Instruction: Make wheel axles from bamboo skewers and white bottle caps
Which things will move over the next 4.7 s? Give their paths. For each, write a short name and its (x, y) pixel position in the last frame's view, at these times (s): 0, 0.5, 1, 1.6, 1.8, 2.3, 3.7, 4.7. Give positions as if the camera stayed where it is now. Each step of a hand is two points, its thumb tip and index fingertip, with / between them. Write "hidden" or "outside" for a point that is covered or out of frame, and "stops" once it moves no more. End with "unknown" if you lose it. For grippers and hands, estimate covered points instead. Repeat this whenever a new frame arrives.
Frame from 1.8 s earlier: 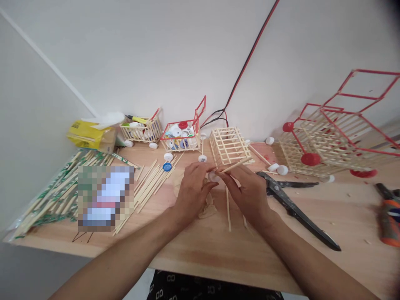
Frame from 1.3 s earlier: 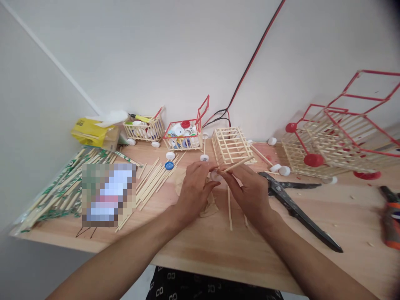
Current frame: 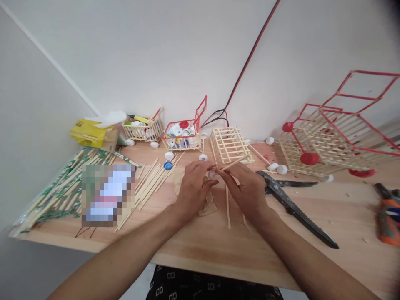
bamboo skewer: (230, 166) (230, 165) (233, 162) (240, 158) (239, 158) (240, 159) (240, 158) (232, 164)
left hand: (219, 179)/(216, 166) (219, 179)/(216, 166) (222, 181)/(217, 161) (220, 180)/(219, 163) (218, 179)/(219, 164) (218, 178)/(219, 165) (221, 182)/(215, 157) (218, 180)/(219, 167)

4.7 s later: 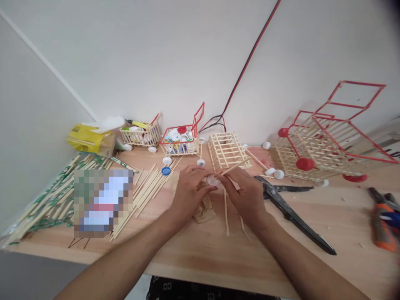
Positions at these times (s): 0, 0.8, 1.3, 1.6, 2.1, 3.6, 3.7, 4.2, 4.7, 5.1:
bamboo skewer: (230, 170) (232, 169) (233, 170) (234, 169) (231, 168) (233, 174) (232, 173) (243, 167) (247, 163) (242, 165)
white bottle cap: (212, 180) (212, 180) (213, 179) (213, 178) (210, 173) (211, 177) (212, 178) (218, 173) (221, 175) (219, 178)
crumpled beige tissue: (204, 212) (204, 212) (204, 212) (204, 212) (204, 212) (204, 212) (204, 212) (204, 212) (194, 200) (184, 187)
left hand: (216, 187)/(217, 174) (216, 185)/(216, 173) (219, 185)/(217, 174) (218, 184)/(217, 173) (213, 178)/(211, 166) (215, 183)/(214, 172) (215, 183)/(214, 172) (216, 183)/(210, 163) (195, 190)/(198, 190) (184, 167)/(195, 166)
right hand: (220, 176)/(217, 180) (220, 176)/(219, 181) (220, 175)/(219, 180) (221, 175)/(219, 179) (219, 177)/(221, 165) (220, 175)/(217, 176) (221, 175)/(218, 176) (229, 170)/(228, 172) (234, 167)/(234, 174) (231, 169)/(232, 177)

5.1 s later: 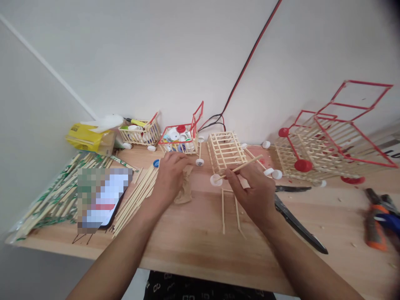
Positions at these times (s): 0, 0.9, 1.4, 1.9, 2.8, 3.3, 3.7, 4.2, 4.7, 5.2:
bamboo skewer: (239, 167) (234, 169) (228, 171) (229, 171) (225, 173) (224, 175) (225, 173) (221, 176) (217, 179) (215, 179)
white bottle cap: (216, 180) (214, 182) (212, 186) (214, 184) (211, 186) (211, 188) (213, 185) (211, 189) (210, 190) (208, 191)
crumpled beige tissue: (181, 188) (165, 177) stops
left hand: (182, 168)/(194, 166) (200, 191)/(208, 179) (214, 196)/(215, 177) (188, 198)/(191, 203) (186, 200)/(190, 206) (194, 195)/(197, 189) (215, 194)/(218, 181) (213, 195)/(214, 187) (213, 194)/(211, 188) (215, 196)/(208, 190)
right hand: (228, 171)/(229, 178) (225, 174)/(227, 182) (219, 176)/(224, 184) (221, 175)/(226, 184) (218, 177)/(223, 186) (217, 178)/(223, 187) (218, 177)/(221, 184) (215, 180)/(219, 189) (212, 182)/(215, 190) (209, 183)/(212, 190)

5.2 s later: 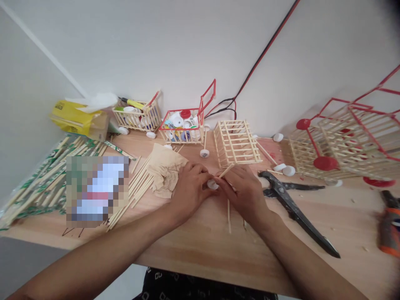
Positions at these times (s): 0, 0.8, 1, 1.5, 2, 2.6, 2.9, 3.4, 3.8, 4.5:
left hand: (221, 190)/(213, 184) (219, 190)/(211, 184) (219, 190)/(211, 184) (219, 189)/(212, 184) (219, 189)/(214, 183) (218, 188)/(215, 184) (217, 187)/(216, 182) (217, 187)/(220, 171) (219, 189)/(215, 183) (215, 178)/(225, 167)

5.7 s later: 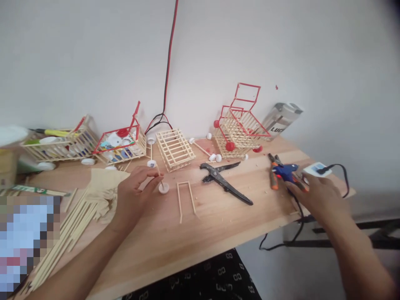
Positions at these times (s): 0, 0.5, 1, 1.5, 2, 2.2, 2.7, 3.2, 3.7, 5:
white bottle cap: (164, 187) (162, 188) (157, 192) stops
blue hot glue gun: (287, 173) (286, 173) (233, 171) (197, 182) (196, 183) (195, 184) (194, 184) (193, 184) (193, 185) (226, 184)
right hand: (287, 180)/(295, 174) (280, 174)/(291, 179) (226, 185)/(220, 189) (192, 190)/(193, 199) (191, 190)/(193, 200) (191, 191)/(194, 202) (191, 192)/(198, 203) (190, 193)/(197, 202) (192, 193)/(196, 204) (230, 196)/(231, 179)

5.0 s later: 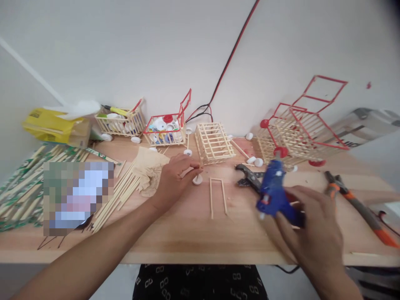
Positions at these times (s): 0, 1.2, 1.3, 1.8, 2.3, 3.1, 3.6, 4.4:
blue hot glue gun: (275, 192) (347, 203) stops
left hand: (203, 169)/(202, 172) (204, 169)/(201, 172) (204, 170)/(201, 172) (203, 171)/(203, 165) (201, 183)/(195, 180) (202, 183)/(199, 180) stops

